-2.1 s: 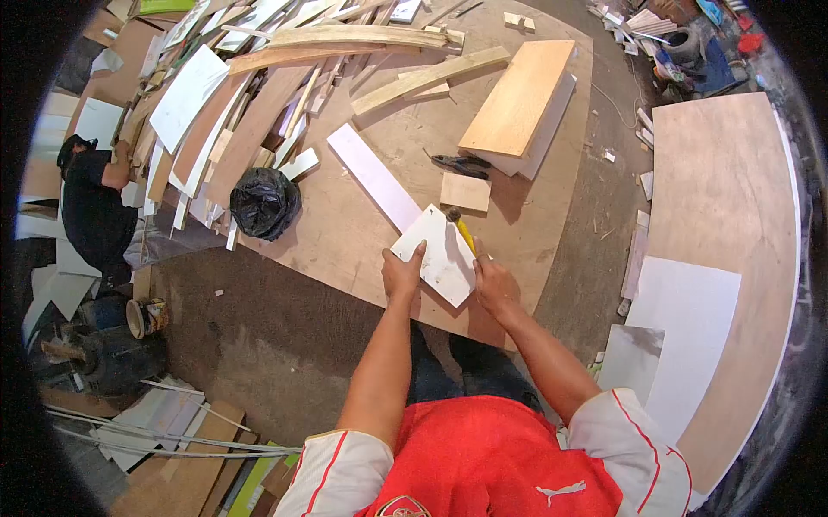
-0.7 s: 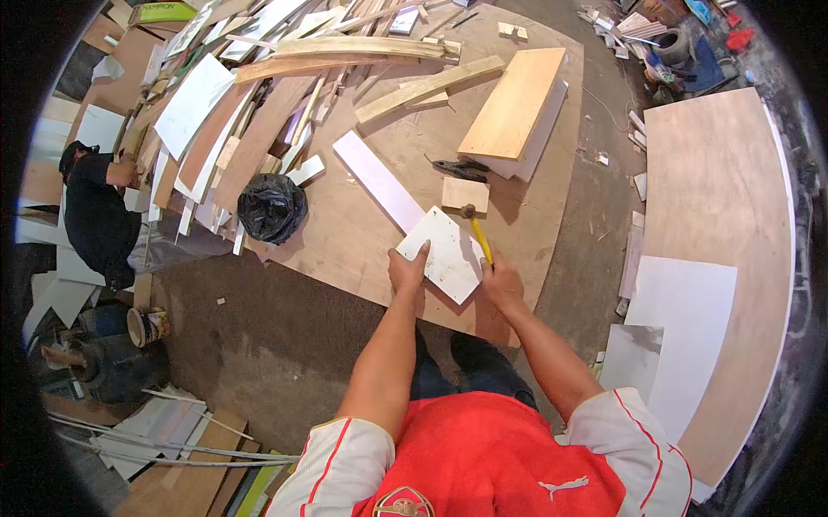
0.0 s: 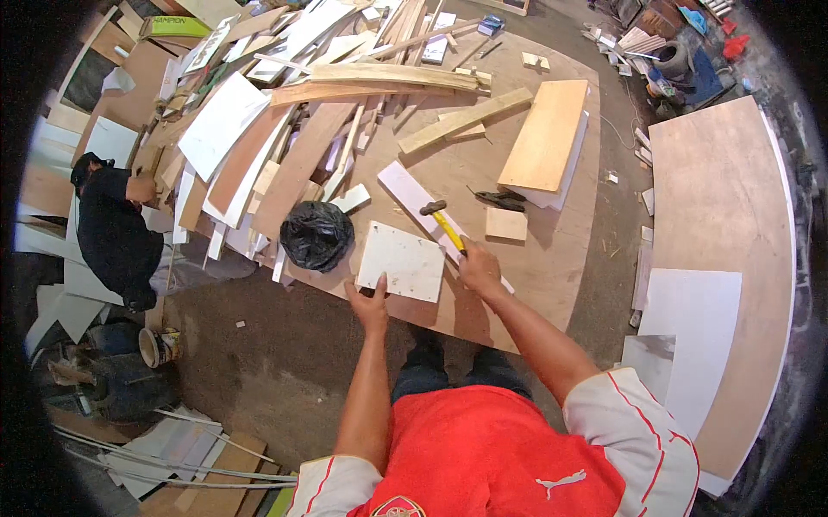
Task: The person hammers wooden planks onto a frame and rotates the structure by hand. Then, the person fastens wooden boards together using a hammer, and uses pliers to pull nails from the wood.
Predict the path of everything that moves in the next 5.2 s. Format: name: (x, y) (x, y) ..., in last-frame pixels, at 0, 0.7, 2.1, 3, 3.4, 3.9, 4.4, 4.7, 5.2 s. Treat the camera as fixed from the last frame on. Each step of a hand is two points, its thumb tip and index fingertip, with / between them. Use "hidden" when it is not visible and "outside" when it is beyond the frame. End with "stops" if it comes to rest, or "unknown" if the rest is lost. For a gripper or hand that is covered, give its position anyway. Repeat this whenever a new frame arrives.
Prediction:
square wooden board with one white face: (401, 262) (373, 237) (516, 295) (507, 274) (513, 269) (511, 256) (523, 256) (523, 256) (513, 262)
yellow-handled hammer: (449, 231) (413, 235) (413, 235) (413, 235) (413, 235) (413, 235) (413, 235) (400, 244) (398, 256)
black pliers: (499, 199) (499, 199) (521, 314) (516, 306) (519, 304) (519, 304) (543, 301) (528, 303) (526, 302)
left hand: (383, 276)/(363, 273) (364, 275)/(347, 269) (484, 315)/(475, 294) (492, 312)/(493, 274) (490, 269)/(482, 250) (491, 264)/(480, 243) (470, 256)/(460, 242) (429, 273)/(421, 267) (491, 256)/(473, 239)
right hand: (460, 256)/(463, 236) (485, 205)/(489, 189) (520, 318)/(517, 316) (517, 307)/(515, 311) (513, 309)/(512, 308) (514, 309)/(516, 309) (539, 306)/(540, 307) (524, 309)/(525, 309) (521, 308)/(521, 310)

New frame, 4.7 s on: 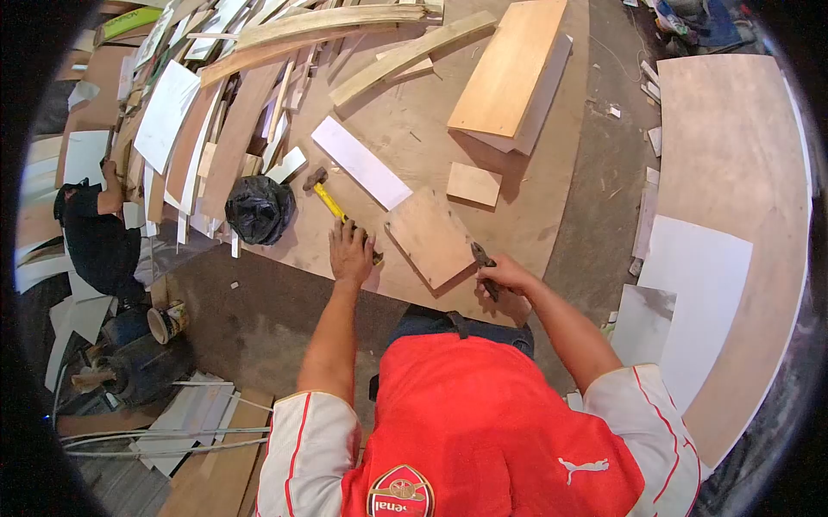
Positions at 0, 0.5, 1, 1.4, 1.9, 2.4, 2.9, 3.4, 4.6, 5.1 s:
square wooden board with one white face: (431, 238) (429, 243) (438, 224) (440, 214) (441, 215) (442, 216) (442, 219) (442, 219) (432, 230) (426, 224)
black pliers: (484, 269) (481, 268) (480, 269) (480, 268) (482, 269) (481, 269) (482, 269) (453, 187) (478, 259) (473, 257)
left hand: (369, 238)/(362, 231) (436, 215)/(414, 197) (435, 207)/(412, 189) (438, 209)/(414, 189) unknown
right hand: (479, 276)/(481, 276) (474, 275)/(476, 276) (471, 272)/(471, 276) (473, 271)/(473, 279) (476, 267)/(474, 280) (472, 269)/(476, 280) (475, 268)/(475, 279) (443, 185)/(453, 199) (471, 251)/(477, 275) (471, 259)/(471, 273)

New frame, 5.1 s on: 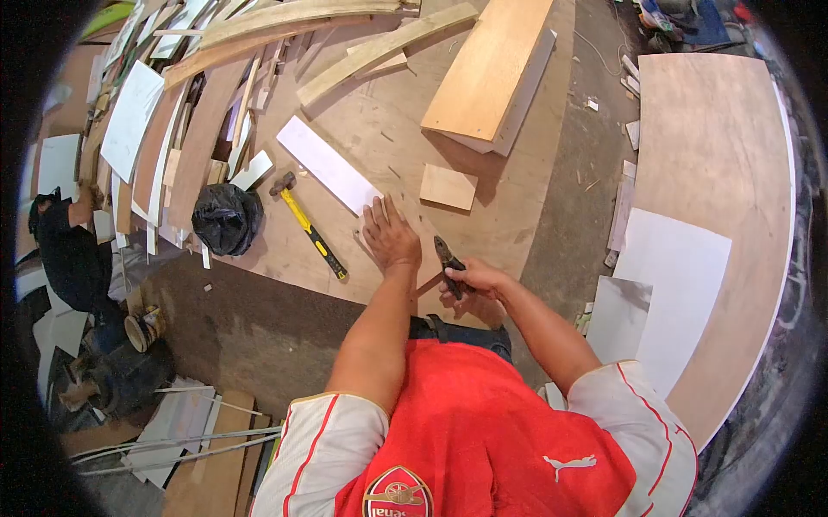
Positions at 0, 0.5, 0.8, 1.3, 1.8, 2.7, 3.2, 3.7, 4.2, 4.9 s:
black pliers: (448, 264) (446, 261) (445, 258) (446, 257) (446, 258) (411, 187) (454, 250) (436, 238) (431, 228) (429, 234)
right hand: (446, 266)/(446, 279) (448, 264)/(449, 272) (441, 265)/(442, 278) (437, 266)/(442, 279) (445, 258)/(443, 279) (409, 191)/(416, 204) (459, 250)/(456, 258) (443, 237)/(448, 246) (441, 256)/(449, 208) (434, 258)/(448, 233)

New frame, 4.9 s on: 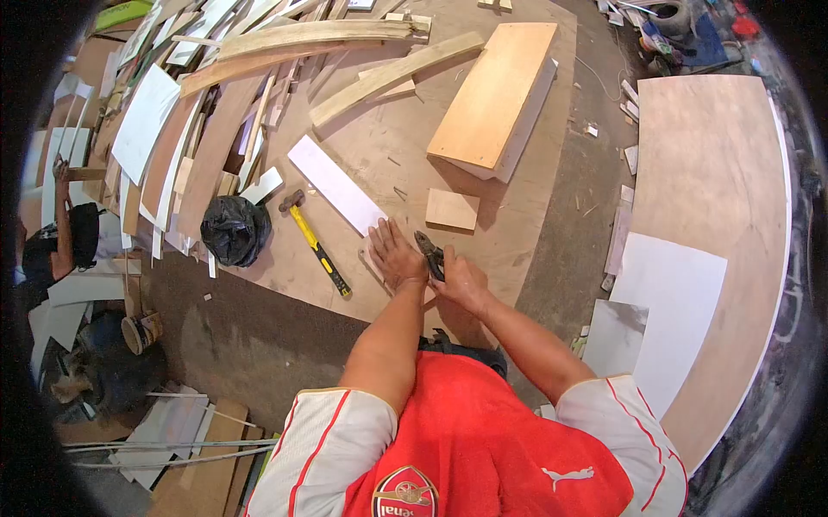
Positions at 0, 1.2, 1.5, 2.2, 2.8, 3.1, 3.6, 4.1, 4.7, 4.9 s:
black pliers: (431, 256) (429, 251) (432, 253) (434, 254) (430, 251) (428, 250) (424, 247) (413, 200) (423, 236) (419, 232)
right hand: (435, 279)/(449, 255) (442, 274)/(450, 253) (449, 276)/(453, 248) (438, 264)/(444, 247) (436, 274)/(446, 243) (435, 270)/(444, 245) (438, 270)/(443, 251) (408, 216)/(420, 206) (419, 247)/(433, 230) (417, 246)/(432, 227)

